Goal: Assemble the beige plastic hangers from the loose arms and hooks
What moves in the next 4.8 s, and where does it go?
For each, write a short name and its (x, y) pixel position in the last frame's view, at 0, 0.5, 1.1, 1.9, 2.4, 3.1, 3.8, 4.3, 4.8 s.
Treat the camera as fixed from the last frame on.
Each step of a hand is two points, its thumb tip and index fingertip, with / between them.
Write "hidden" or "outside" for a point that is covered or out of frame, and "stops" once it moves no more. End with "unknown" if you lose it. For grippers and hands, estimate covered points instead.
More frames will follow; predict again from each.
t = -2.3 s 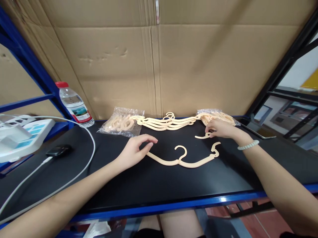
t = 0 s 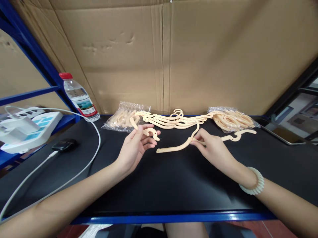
beige plastic folding hanger: (191, 139) (193, 134) (198, 131) (203, 132) (203, 134) (203, 133) (203, 134) (202, 135) (203, 132)
small curved beige hanger arm: (144, 131) (144, 136) (146, 131) (147, 130) (151, 130) (149, 129) (148, 127) (142, 132) (140, 134)
left hand: (143, 124)/(152, 127) (157, 134)/(155, 127) (156, 133)/(156, 137) (157, 136)/(155, 138) (160, 140)/(159, 140) (163, 140)/(159, 142) (160, 138)/(156, 140) (161, 138)/(155, 141) (161, 140)/(157, 140)
right hand: (192, 140)/(196, 143) (192, 135)/(196, 135) (197, 132)/(195, 134) (201, 133)/(199, 134) (202, 135)/(200, 137) (201, 135)/(199, 136) (200, 136)/(199, 139) (199, 136)/(198, 137) (201, 133)/(200, 135)

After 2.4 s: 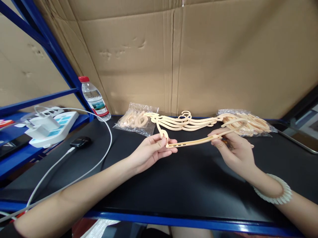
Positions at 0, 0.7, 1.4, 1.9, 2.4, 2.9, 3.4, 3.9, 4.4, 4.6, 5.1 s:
beige plastic folding hanger: (215, 136) (215, 136) (215, 137) (214, 137) (215, 135) (216, 132) (214, 126) (201, 127) (194, 124) stops
small curved beige hanger arm: (161, 131) (160, 129) (158, 128) (152, 132) (151, 134) (151, 128) (155, 130) (148, 124) hidden hidden hidden
left hand: (170, 140)/(168, 141) (173, 141)/(169, 142) (170, 138)/(166, 141) (171, 139)/(165, 142) (171, 140)/(167, 140) (159, 130)/(154, 121) (161, 132)/(161, 132) (153, 125)/(154, 126) (154, 117)/(155, 115) (157, 121)/(159, 118) (170, 133)/(169, 131)
right hand: (213, 137)/(210, 139) (212, 137)/(210, 138) (211, 138)/(210, 141) (210, 139)/(209, 139) (211, 135)/(210, 137) (214, 132)/(213, 137) (213, 126)/(213, 131) (205, 133)/(203, 131) (196, 123)/(194, 121) (197, 124)/(195, 121) (195, 128)/(193, 119)

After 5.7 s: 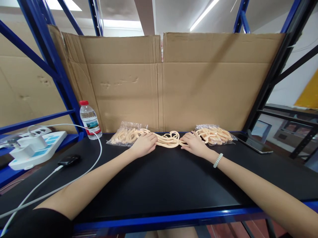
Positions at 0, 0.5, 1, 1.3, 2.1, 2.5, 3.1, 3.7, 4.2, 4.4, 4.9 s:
beige plastic folding hanger: (179, 141) (179, 146) (178, 150) (179, 151) (179, 151) (179, 151) (177, 155) (177, 155) (176, 153) (176, 149) (178, 154)
small curved beige hanger arm: hidden hidden (145, 145) (146, 148) (146, 148) (147, 149) (144, 153) (134, 164) (134, 152) (130, 147) (136, 148)
left hand: (156, 143)/(156, 143) (154, 147)/(156, 147) (150, 156)/(152, 155) (148, 156)/(144, 159) (145, 157)/(148, 155) (155, 165)/(162, 154) (155, 164)/(162, 157) (157, 165)/(163, 161) (153, 159)/(157, 156) (152, 154)/(155, 153) (153, 159)/(153, 158)
right hand: (182, 146)/(181, 143) (183, 151)/(180, 144) (185, 148)/(182, 143) (200, 136)/(198, 138) (213, 148)/(211, 147) (201, 160)/(200, 160) (193, 160)/(192, 162) (193, 161)/(191, 160) (193, 156)/(192, 155) (196, 152)/(191, 150) (194, 150)/(191, 149)

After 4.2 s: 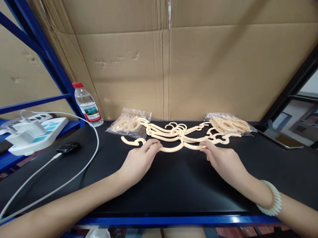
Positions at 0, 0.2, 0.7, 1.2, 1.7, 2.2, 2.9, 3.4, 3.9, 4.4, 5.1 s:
beige plastic folding hanger: (182, 144) (183, 141) (185, 146) (192, 144) (184, 137) (173, 128) (178, 132) (179, 133) (179, 133) (176, 146) (180, 160)
small curved beige hanger arm: (133, 142) (128, 136) (136, 138) (143, 138) (131, 138) (126, 131) (130, 137) (147, 134) (158, 135) (162, 139) (170, 147)
left hand: (155, 150)/(160, 147) (154, 146)/(158, 144) (155, 151)/(156, 149) (160, 154)/(162, 152) (153, 148)/(153, 146) (147, 138)/(145, 138) (151, 144)/(149, 145) (150, 142)/(148, 131) (154, 146)/(155, 136) (148, 141)/(155, 137) (162, 146)/(163, 139)
right hand: (203, 149)/(201, 147) (208, 145)/(202, 142) (206, 142)/(202, 140) (217, 130)/(227, 125) (217, 130)/(231, 134) (215, 129)/(213, 132) (200, 146)/(194, 136) (204, 144)/(197, 139) (201, 143)/(198, 138) (203, 144)/(201, 135) (195, 142)/(194, 136)

